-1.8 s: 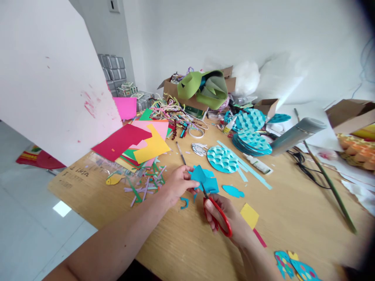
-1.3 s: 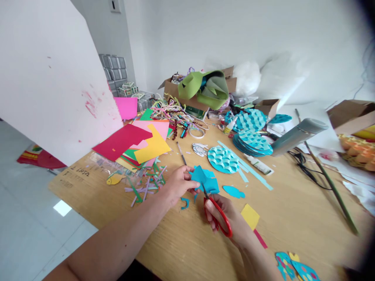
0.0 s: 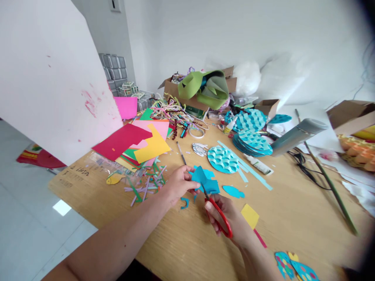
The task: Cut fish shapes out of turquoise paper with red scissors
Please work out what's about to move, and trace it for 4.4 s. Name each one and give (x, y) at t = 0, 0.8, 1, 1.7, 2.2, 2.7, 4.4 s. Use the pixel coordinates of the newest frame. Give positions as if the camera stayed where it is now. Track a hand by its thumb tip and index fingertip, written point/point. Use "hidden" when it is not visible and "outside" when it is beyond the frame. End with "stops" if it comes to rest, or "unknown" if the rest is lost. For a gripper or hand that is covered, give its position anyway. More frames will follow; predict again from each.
left hand: (203, 185)/(197, 174) (200, 178)/(195, 169) (200, 178)/(195, 169) (206, 186)/(200, 177) (210, 189)/(200, 178) (210, 189)/(202, 179) unknown
right hand: (201, 203)/(209, 209) (203, 203)/(210, 213) (207, 202)/(210, 218) (214, 195)/(213, 215) (211, 196)/(208, 211) (209, 196)/(209, 214) (208, 199)/(211, 218)

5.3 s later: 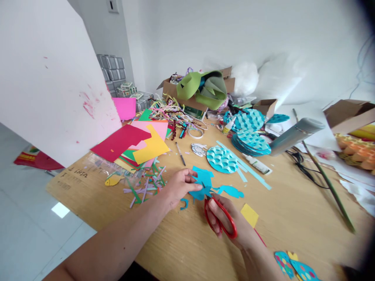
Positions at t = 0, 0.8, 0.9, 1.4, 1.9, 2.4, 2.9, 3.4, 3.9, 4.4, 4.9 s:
right hand: (206, 199)/(211, 215) (206, 202)/(211, 214) (206, 202)/(211, 214) (205, 201)/(211, 214) (206, 202)/(212, 214) (206, 201)/(212, 212) (204, 205)/(211, 213) (204, 205)/(213, 212) (205, 198)/(211, 207) (197, 200)/(207, 208) (204, 198)/(208, 212)

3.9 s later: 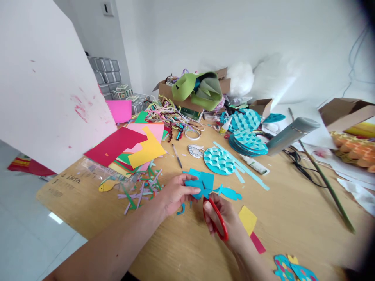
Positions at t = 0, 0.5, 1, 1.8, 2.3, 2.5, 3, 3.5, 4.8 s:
right hand: (201, 202)/(208, 211) (193, 204)/(204, 212) (200, 202)/(205, 216) (196, 206)/(206, 215) (196, 206)/(206, 214) (197, 203)/(204, 214) (197, 202)/(202, 214) (200, 200)/(201, 216) (199, 202)/(203, 219)

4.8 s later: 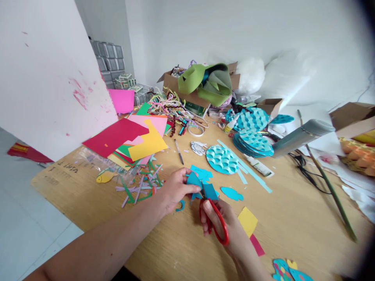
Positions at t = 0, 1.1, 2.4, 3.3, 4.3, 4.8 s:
right hand: (201, 200)/(203, 218) (200, 203)/(205, 219) (199, 204)/(205, 216) (197, 206)/(205, 215) (198, 209)/(207, 214) (199, 209)/(208, 218)

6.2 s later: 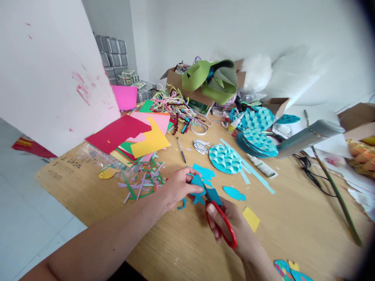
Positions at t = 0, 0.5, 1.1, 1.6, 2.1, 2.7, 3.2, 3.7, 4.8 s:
right hand: (202, 207)/(209, 215) (203, 205)/(208, 216) (201, 207)/(210, 214) (200, 207)/(209, 215) (201, 208)/(211, 222) (200, 207)/(213, 224) (201, 208)/(212, 225) (200, 208)/(213, 223) (202, 206)/(211, 227)

